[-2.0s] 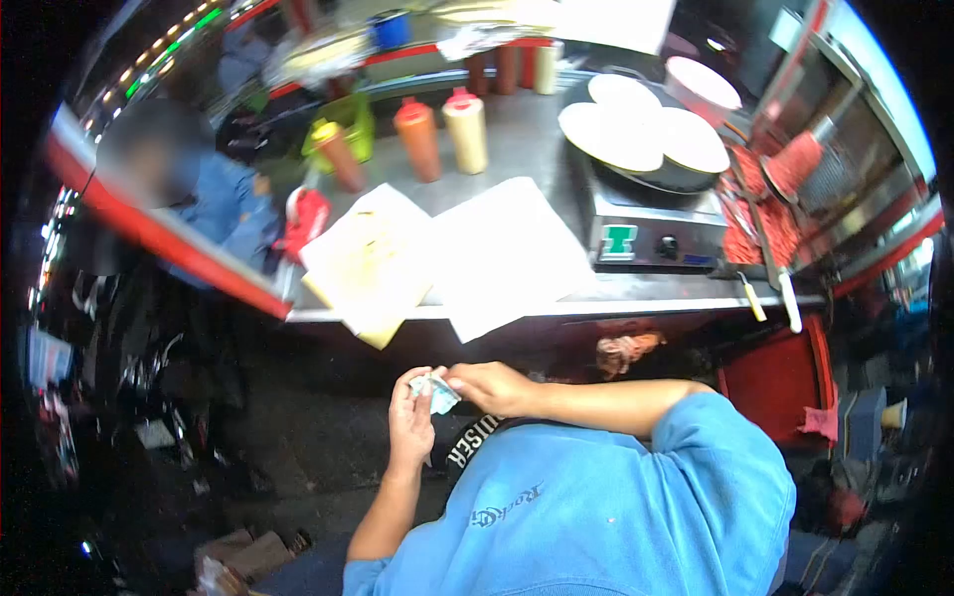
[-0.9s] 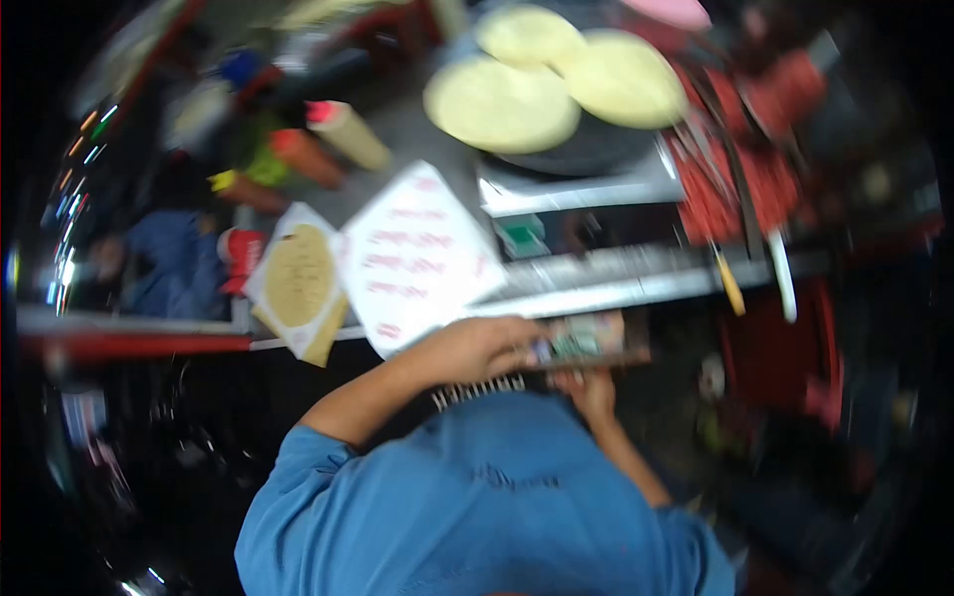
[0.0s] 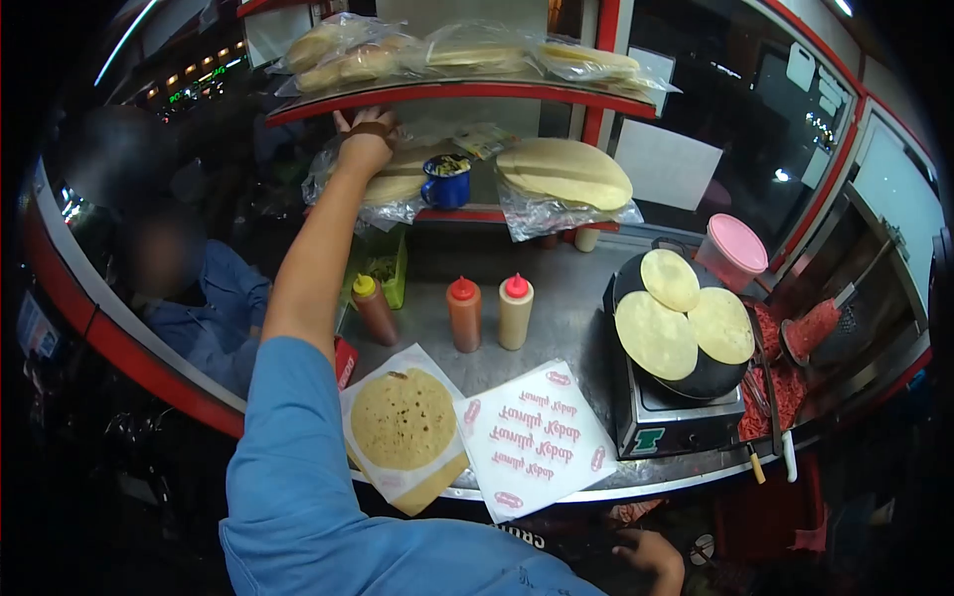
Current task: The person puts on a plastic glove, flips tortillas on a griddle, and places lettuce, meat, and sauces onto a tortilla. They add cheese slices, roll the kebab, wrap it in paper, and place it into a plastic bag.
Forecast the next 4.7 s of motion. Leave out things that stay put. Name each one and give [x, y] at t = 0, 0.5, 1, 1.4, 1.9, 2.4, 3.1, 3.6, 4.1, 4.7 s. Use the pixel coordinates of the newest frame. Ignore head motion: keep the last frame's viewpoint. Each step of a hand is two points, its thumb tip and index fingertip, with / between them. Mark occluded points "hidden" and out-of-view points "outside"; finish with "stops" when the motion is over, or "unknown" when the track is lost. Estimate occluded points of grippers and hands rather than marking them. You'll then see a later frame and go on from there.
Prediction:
metal tongs: [760, 391] [760, 391] [760, 391] [760, 391] [760, 391] [760, 391] [758, 369] [722, 367] [732, 373] [792, 302]
large tortilla: [721, 325] [721, 325] [721, 325] [721, 325] [721, 325] [721, 325] [721, 325] [721, 325] [721, 325] [744, 308]
left hand: [390, 128]/[395, 112] [468, 353]/[463, 322] [502, 434]/[489, 426] [508, 459]/[527, 459] [474, 382]/[513, 343] [364, 370]/[404, 288] [663, 516]/[676, 519] [664, 341]/[653, 307] [690, 303]/[679, 288] [684, 414]/[707, 418]
right hand: [614, 547]/[619, 524] [456, 378]/[478, 326] [530, 437]/[529, 417] [532, 470]/[527, 453] [542, 448]/[551, 435] [463, 459]/[462, 452] [757, 388]/[763, 378] [735, 386]/[731, 369] [737, 385]/[736, 385] [804, 321]/[798, 312]

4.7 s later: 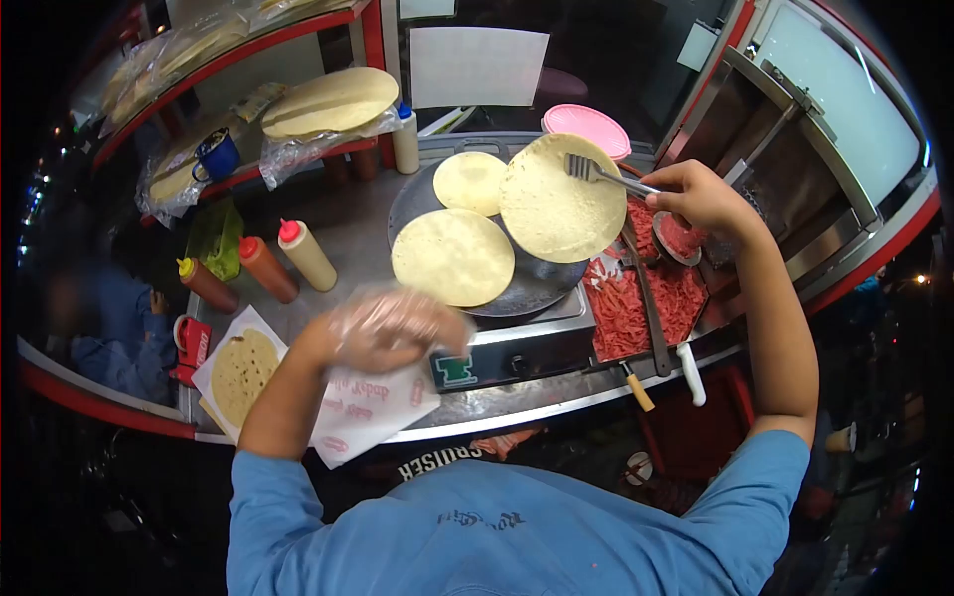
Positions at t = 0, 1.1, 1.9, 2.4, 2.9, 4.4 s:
metal tongs: [611, 177] [523, 142] [442, 342] [355, 375] [328, 397] [324, 366]
large tortilla: [562, 198] [548, 240] stops
yellow-capped dark sauce bottle: [207, 285] [207, 285] [249, 267] stops
green plastic basket: [215, 240] [215, 240] [215, 240] [231, 231] [219, 241] [211, 275]
handful of shredded lettuce: hidden hidden [184, 264] [184, 264] [184, 264] [230, 348]
left hand: [420, 343]/[457, 346] [324, 490]/[336, 476] [252, 281]/[249, 264] [203, 231]/[200, 235] [193, 243]/[188, 244] [232, 350]/[236, 340]
right hand: [648, 204]/[643, 194] [543, 159]/[541, 153] [437, 393]/[447, 368] [353, 415]/[358, 393] [335, 424]/[332, 402] [331, 402]/[333, 385]

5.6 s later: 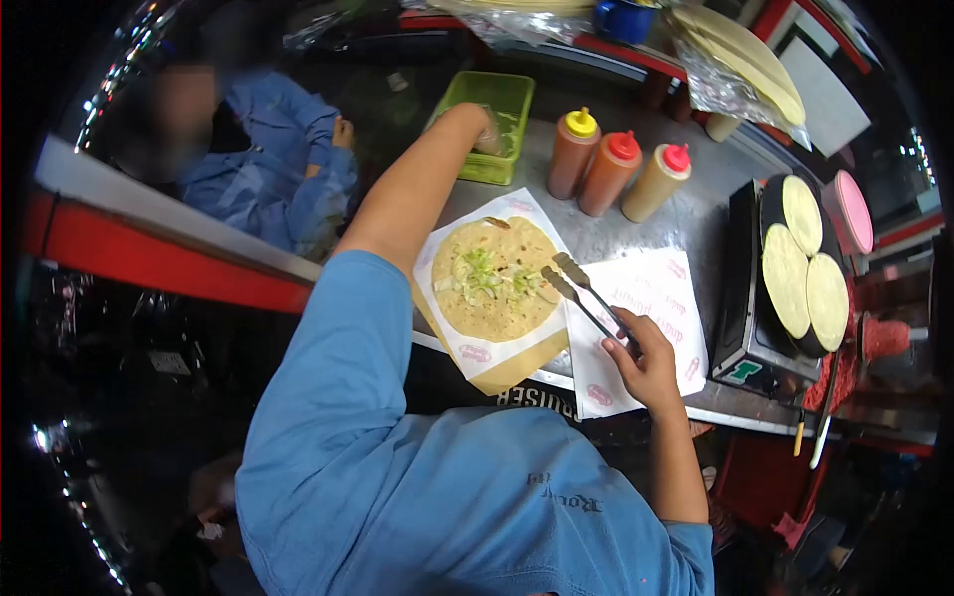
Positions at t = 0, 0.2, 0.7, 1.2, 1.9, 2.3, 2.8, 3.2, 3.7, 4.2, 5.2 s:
metal tongs: [587, 299] [628, 330] [656, 313] [570, 290] [620, 309] [852, 326] [841, 294] [863, 307] [758, 270] [549, 305] [854, 332]
portion of sliced red meat: hidden hidden hidden hidden hidden hidden hidden hidden [710, 231] [498, 299] [506, 297]
left hand: [489, 146]/[489, 136] [490, 154]/[487, 146] [503, 174]/[504, 173] [500, 226]/[503, 231] [457, 275]/[452, 254] [539, 303]/[534, 280] [609, 318]/[598, 283] [487, 345]/[472, 331] [477, 326]/[429, 256] [475, 319]/[471, 265] [512, 292]/[502, 273]
right hand: [606, 343]/[613, 311] [636, 370]/[649, 344] [669, 351]/[674, 324] [602, 307]/[599, 280] [642, 353]/[654, 326] [846, 339]/[842, 337] [839, 298]/[830, 312] [861, 318]/[853, 321] [775, 307]/[769, 310] [594, 311]/[581, 289] [849, 347]/[842, 352]

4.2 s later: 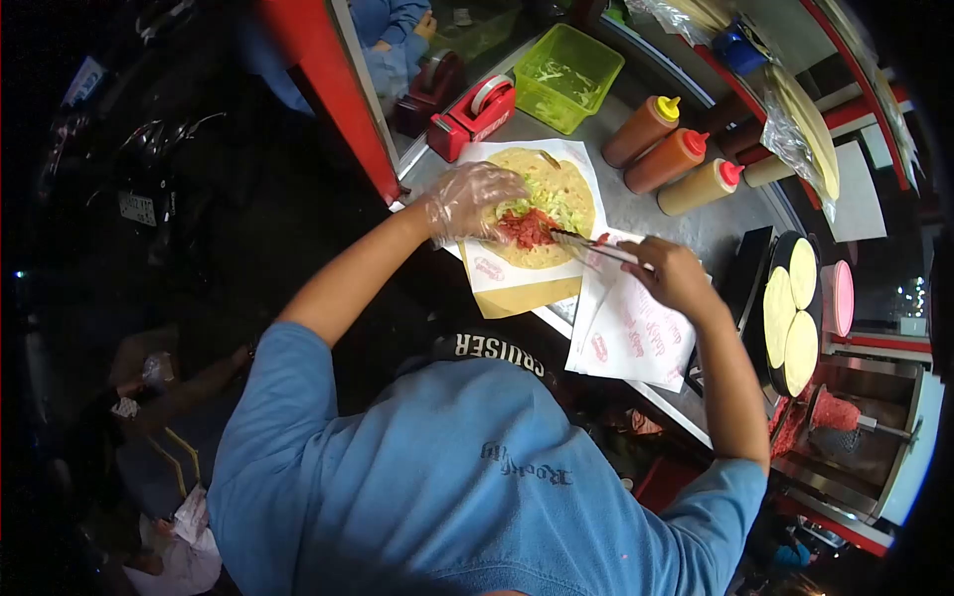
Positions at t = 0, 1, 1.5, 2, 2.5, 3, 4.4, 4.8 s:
metal tongs: [587, 244] [812, 394] [796, 382] [819, 380] [786, 285] [595, 229] [638, 263] [609, 263]
left hand: [507, 234]/[525, 181] [557, 220]/[553, 200] [616, 249]/[615, 230] [538, 229]/[523, 213] [480, 217]/[471, 165] [501, 192]/[497, 185] [520, 218]/[510, 210] [504, 195]/[498, 193]
right hand: [627, 265]/[622, 241] [804, 405]/[796, 407] [802, 382]/[789, 394] [814, 393]/[810, 391] [796, 323]/[789, 320] [631, 253]/[628, 234] [656, 288]/[667, 269] [618, 299]/[627, 282]

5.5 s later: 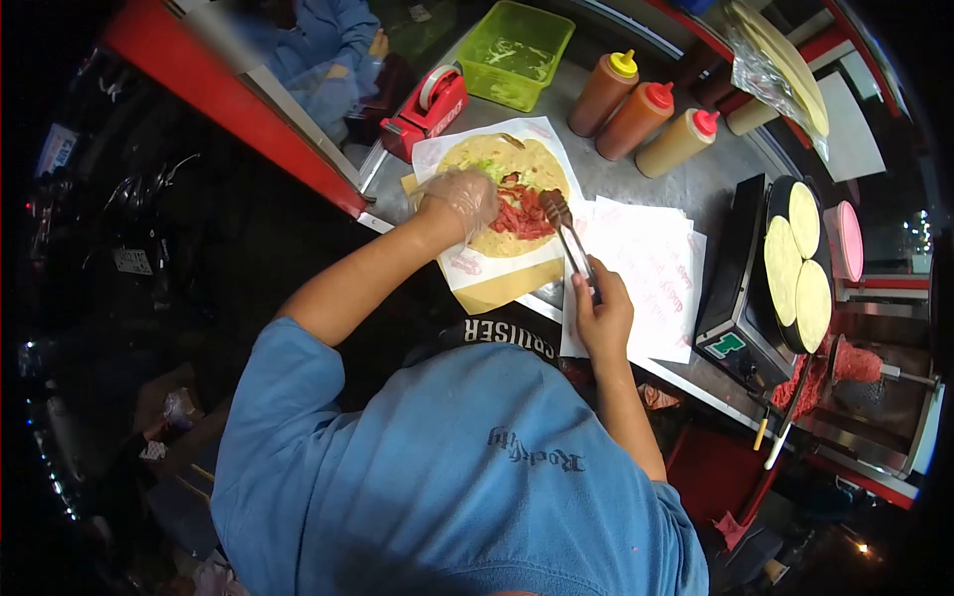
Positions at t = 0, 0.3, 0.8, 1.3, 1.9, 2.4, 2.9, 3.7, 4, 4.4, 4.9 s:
metal tongs: [568, 237] [574, 241] [582, 234] [547, 233] [795, 374] hidden hidden hidden hidden hidden hidden
yellow-capped dark sauce bottle: [602, 94] [602, 94] [602, 94] [602, 94] [602, 94] [608, 138] [539, 147] [589, 72] [579, 80] stops
red-capped orange sauce bottle: [635, 121] [635, 121] [635, 121] [635, 121] [635, 121] [635, 121] [635, 121] [632, 103] [652, 207] [633, 185] [635, 166]
green plastic basket: [513, 55] [513, 55] [513, 55] [513, 55] [513, 55] [513, 55] [513, 55] [513, 55] [513, 55] [523, 30] [538, 11]
left hand: [496, 198]/[483, 200] [494, 197]/[484, 194] [481, 187]/[467, 185] [420, 275]/[410, 270] [522, 161]/[518, 146] [633, 177]/[643, 126] [487, 329]/[503, 316] [627, 100]/[599, 32] [579, 216]/[623, 183] [489, 24]/[492, 35] [416, 60]/[441, 38]
right hand: [582, 274]/[595, 255] [580, 281]/[596, 263] [588, 272]/[601, 255] [570, 259]/[577, 237] [798, 367]/[808, 367] [689, 263]/[649, 232] [551, 118]/[569, 110] [605, 113]/[648, 101] [699, 192]/[671, 161] [613, 175]/[645, 160] [615, 152]/[649, 135]

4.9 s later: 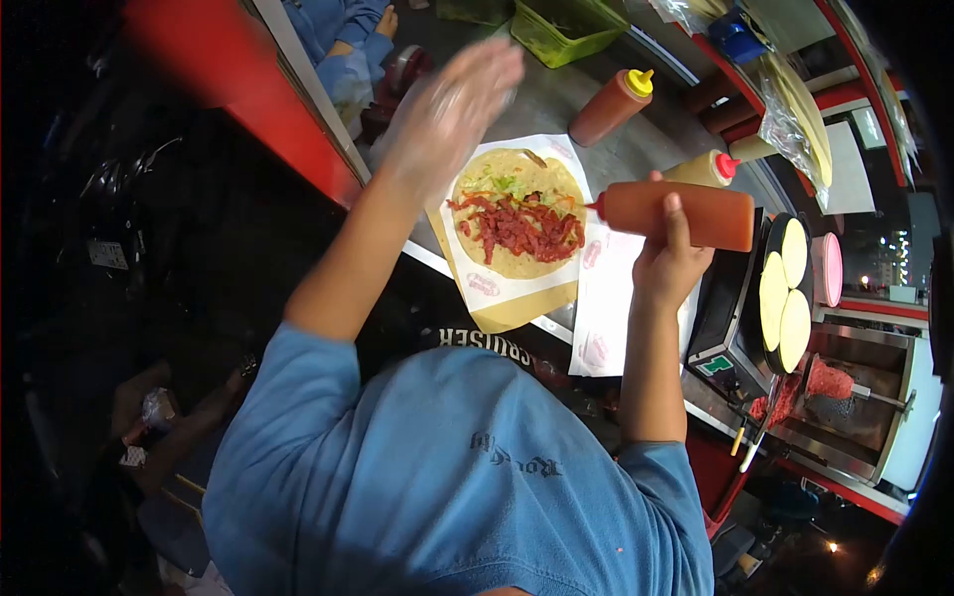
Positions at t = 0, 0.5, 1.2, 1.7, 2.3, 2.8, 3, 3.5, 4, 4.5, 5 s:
red-capped orange sauce bottle: [672, 215] [593, 159] [553, 90] [554, 75] stops
red-capped mayonnaise bottle: [699, 170] [699, 170] [699, 170] [647, 268] [651, 231] [694, 203] [671, 192] [639, 154] [580, 129] [631, 156] [659, 195]
left hand: [479, 74]/[499, 49] [433, 318]/[452, 299] [589, 87]/[553, 43] [647, 316]/[702, 312] [371, 325]/[364, 315] [379, 309]/[379, 309] [372, 311]/[372, 310] [361, 328]/[362, 328] [354, 328]/[354, 326] [356, 331]/[358, 324] [488, 346]/[495, 354]
right hand: [661, 202]/[688, 185] [565, 157]/[593, 135] [647, 233]/[706, 221] [676, 256]/[651, 223] [652, 215]/[666, 200] [682, 184]/[697, 174] [659, 174]/[670, 169] [625, 135]/[639, 127] [551, 118]/[570, 108] [595, 145]/[621, 125] [643, 174]/[655, 172]

